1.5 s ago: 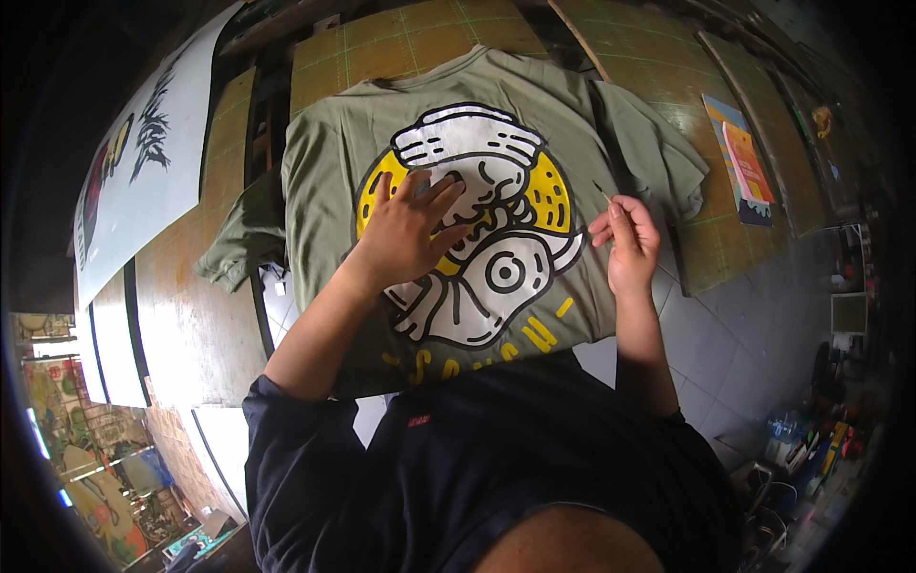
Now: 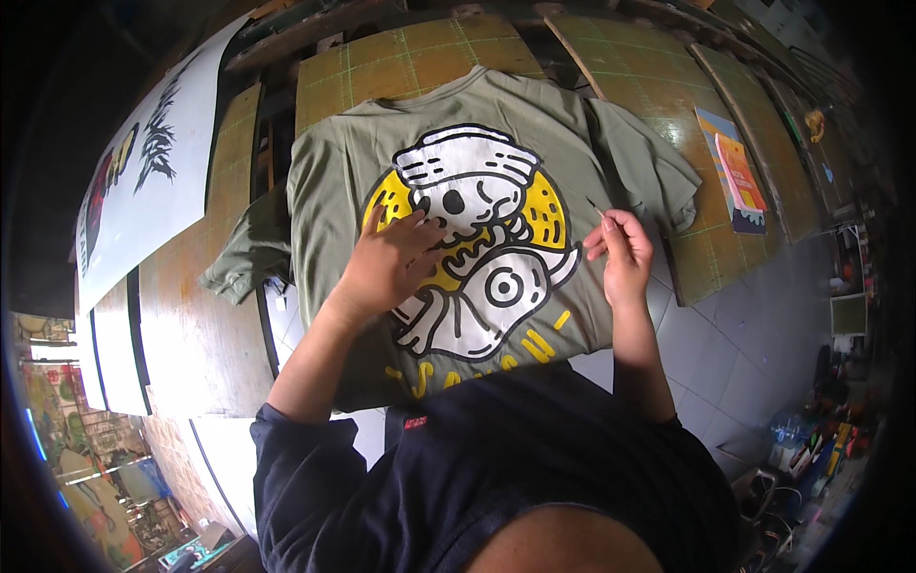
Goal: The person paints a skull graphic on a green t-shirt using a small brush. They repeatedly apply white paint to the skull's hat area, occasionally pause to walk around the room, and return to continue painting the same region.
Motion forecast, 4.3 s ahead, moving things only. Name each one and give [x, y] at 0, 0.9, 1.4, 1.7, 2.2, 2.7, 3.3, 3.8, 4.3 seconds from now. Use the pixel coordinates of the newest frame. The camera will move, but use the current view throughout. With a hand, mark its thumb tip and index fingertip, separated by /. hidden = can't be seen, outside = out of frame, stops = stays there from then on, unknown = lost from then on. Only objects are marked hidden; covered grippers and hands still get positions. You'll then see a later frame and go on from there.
small thin paintbrush: [597, 209] [600, 212] [615, 214] [583, 159] [545, 162] [541, 167] [549, 168] [548, 166] [539, 162]
left hand: [431, 256]/[441, 231] [422, 104]/[413, 89] [434, 106]/[427, 100] [438, 97]/[430, 91] [431, 91]/[418, 89] stops
right hand: [608, 221]/[600, 216] [610, 221]/[604, 215] [624, 224]/[617, 217] [593, 168]/[587, 160] [559, 165]/[555, 161] [557, 169]/[552, 168] [561, 171]/[556, 170] [560, 169]/[558, 169] [553, 164]/[547, 162]

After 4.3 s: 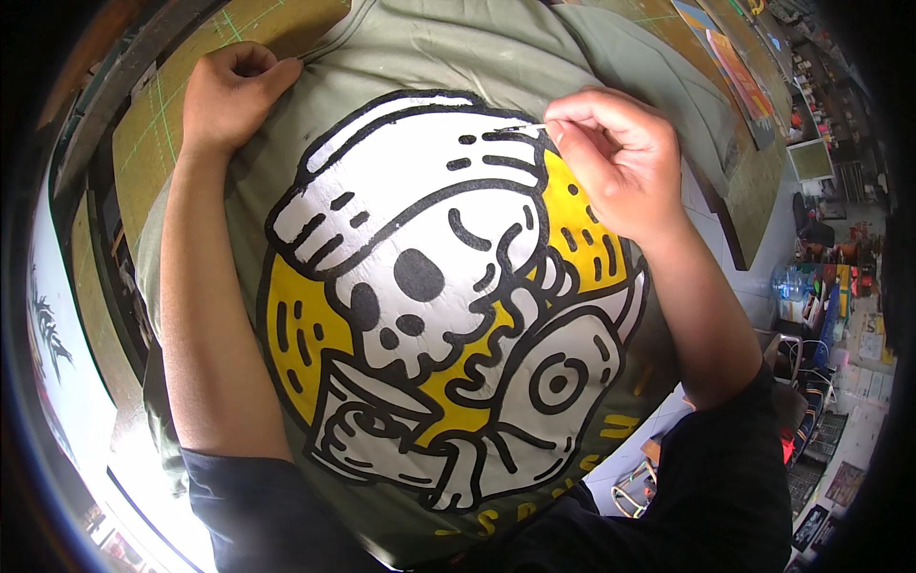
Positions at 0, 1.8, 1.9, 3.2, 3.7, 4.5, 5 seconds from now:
small thin paintbrush: [531, 127] [549, 136] [548, 135] [549, 129] [543, 132] [532, 125] [538, 130]
right hand: [556, 125]/[547, 124] [575, 135]/[562, 135] [576, 135]/[563, 134] [567, 130]/[568, 134] [563, 130]/[565, 136] [555, 125]/[549, 126] [569, 129]/[559, 128]

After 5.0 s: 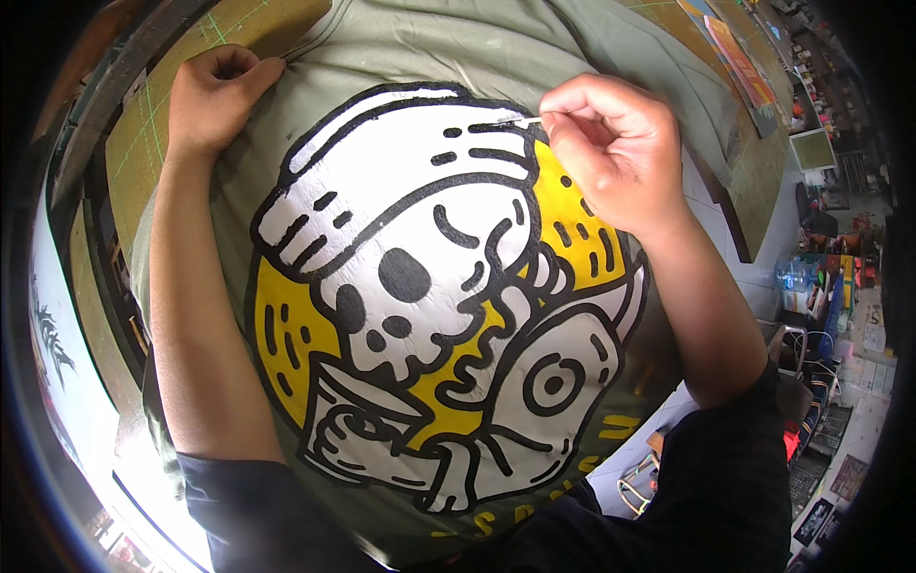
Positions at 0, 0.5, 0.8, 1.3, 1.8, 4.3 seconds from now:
small thin paintbrush: [527, 120] [530, 122] [544, 122] [536, 126] [546, 124] [516, 117]
right hand: [559, 118]/[549, 117] [550, 124]/[556, 127] [559, 125]/[563, 126] [570, 124]/[555, 124] [577, 120]/[562, 124] [540, 119]/[530, 118]

